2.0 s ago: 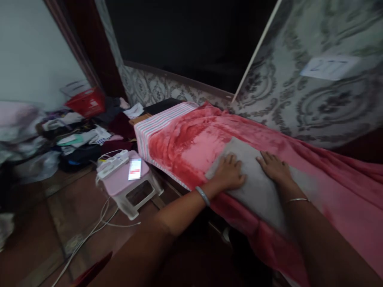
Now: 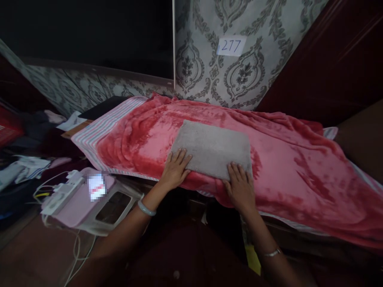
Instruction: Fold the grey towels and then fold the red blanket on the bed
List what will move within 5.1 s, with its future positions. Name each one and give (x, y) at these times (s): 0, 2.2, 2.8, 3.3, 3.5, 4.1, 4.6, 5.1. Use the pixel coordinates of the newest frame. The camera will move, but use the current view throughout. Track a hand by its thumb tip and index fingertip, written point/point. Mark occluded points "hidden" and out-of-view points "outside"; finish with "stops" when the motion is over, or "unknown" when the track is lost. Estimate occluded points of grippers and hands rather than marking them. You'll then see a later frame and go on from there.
folded grey towel: (212, 149) (211, 151) (202, 141) (207, 144) (207, 144) (208, 144) (208, 141) (209, 145)
left hand: (189, 170)/(191, 156) (185, 146)/(182, 142) (203, 158)/(200, 153) (202, 160)/(201, 155) (208, 161)/(206, 156) (187, 159)/(185, 158) (204, 157)/(202, 149) (175, 152)/(174, 152)
right hand: (225, 178)/(226, 164) (242, 141)/(244, 143) (236, 136)/(234, 127) (239, 154)/(235, 151) (240, 153)/(235, 153) (231, 157)/(238, 144) (231, 155)/(229, 149) (228, 163)/(227, 155)

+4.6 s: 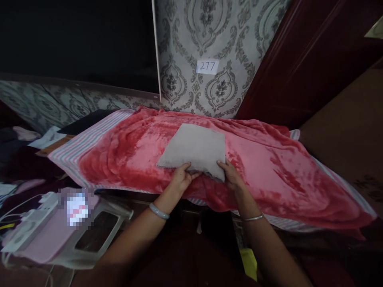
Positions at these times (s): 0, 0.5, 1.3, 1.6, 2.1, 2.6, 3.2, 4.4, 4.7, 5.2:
left hand: (192, 164)/(190, 157) (164, 162)/(163, 162) (118, 164)/(109, 164) unknown
right hand: (216, 160)/(214, 155) (215, 168)/(214, 161) (215, 164)/(214, 163) (217, 160)/(216, 155) (218, 164)/(216, 161) (218, 156)/(217, 156) (221, 144)/(219, 135) (217, 163)/(212, 161) stops

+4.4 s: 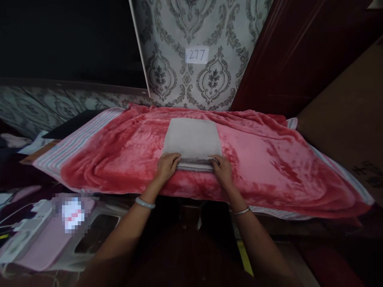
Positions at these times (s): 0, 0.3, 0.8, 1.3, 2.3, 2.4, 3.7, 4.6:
left hand: (180, 159)/(182, 158) (180, 159)/(181, 159) (182, 162)/(181, 158) (180, 157)/(180, 160) (174, 162)/(181, 157) (172, 163)/(180, 157) (176, 164)/(175, 154) (173, 153)/(176, 151)
right hand: (211, 160)/(206, 158) (212, 161)/(207, 159) (212, 161)/(208, 159) (209, 164)/(207, 160) (211, 162)/(207, 160) (212, 162)/(207, 160) (217, 166)/(213, 159) (207, 153)/(204, 148)

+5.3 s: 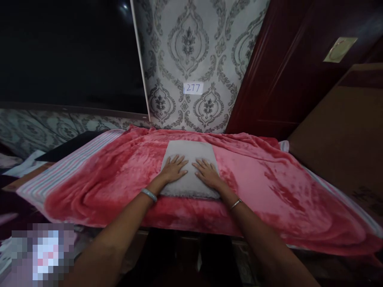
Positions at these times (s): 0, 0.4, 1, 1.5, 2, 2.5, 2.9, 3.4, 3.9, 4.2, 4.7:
left hand: (187, 171)/(188, 161) (187, 160)/(187, 151) (185, 148)/(183, 142) (171, 164)/(171, 157) (185, 178)/(188, 168) (174, 189)/(175, 177) (175, 193)/(178, 186) (172, 187)/(174, 184) (169, 190)/(173, 190) (175, 192)/(173, 188) (169, 188)/(174, 188)
right hand: (196, 172)/(193, 164) (195, 161)/(193, 154) (200, 151)/(200, 146) (201, 152)/(201, 149) (198, 177)/(196, 168) (208, 188)/(205, 179) (206, 196)/(203, 186) (212, 187)/(208, 183) (203, 193)/(203, 190) (205, 191)/(203, 191) (211, 191)/(205, 190)

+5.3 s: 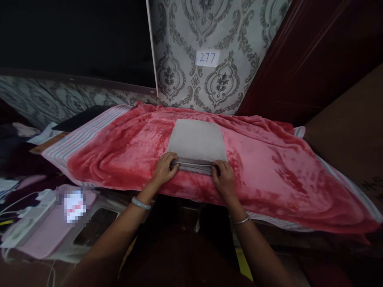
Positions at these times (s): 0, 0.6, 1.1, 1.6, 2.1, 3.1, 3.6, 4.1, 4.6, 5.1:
folded grey towel: (197, 144) (197, 144) (197, 144) (197, 144) (197, 144) (196, 145) (196, 144) (189, 151) (164, 172) (166, 173)
left hand: (177, 164)/(177, 162) (175, 165)/(177, 163) (183, 171)/(189, 160) (188, 158)/(190, 148) (186, 161)/(188, 154) (183, 162)/(181, 159) (201, 158)/(198, 153) (181, 164)/(179, 157) (137, 176)/(139, 174) (140, 174)/(139, 169)
right hand: (214, 167)/(212, 165) (215, 167)/(211, 167) (203, 172)/(200, 162) (202, 159)/(202, 149) (208, 161)/(206, 156) (221, 162)/(226, 154) (223, 161)/(226, 154) (232, 160)/(229, 154) (203, 145)/(202, 145) (196, 146)/(196, 149)

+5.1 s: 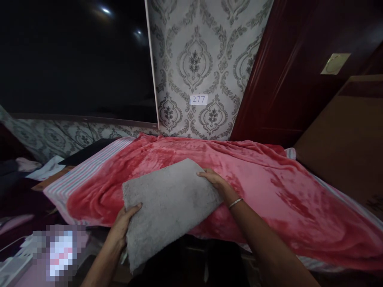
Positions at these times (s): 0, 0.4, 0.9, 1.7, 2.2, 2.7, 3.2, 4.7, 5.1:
folded grey towel: (169, 204) (199, 186) (206, 193) (206, 194) (193, 198) (194, 198) (201, 181) (204, 179) (204, 179)
left hand: (144, 206)/(142, 201) (174, 174)/(174, 170) (178, 174)/(178, 172) (178, 181)/(175, 176) (165, 185)/(165, 180) (167, 178)/(165, 171) unknown
right hand: (197, 174)/(198, 177) (233, 174)/(231, 174) (241, 199)/(238, 196) (237, 200)/(237, 192) (244, 211)/(238, 212) (218, 185)/(218, 187) (229, 186)/(227, 184) (237, 208)/(235, 186) (239, 209)/(232, 189)

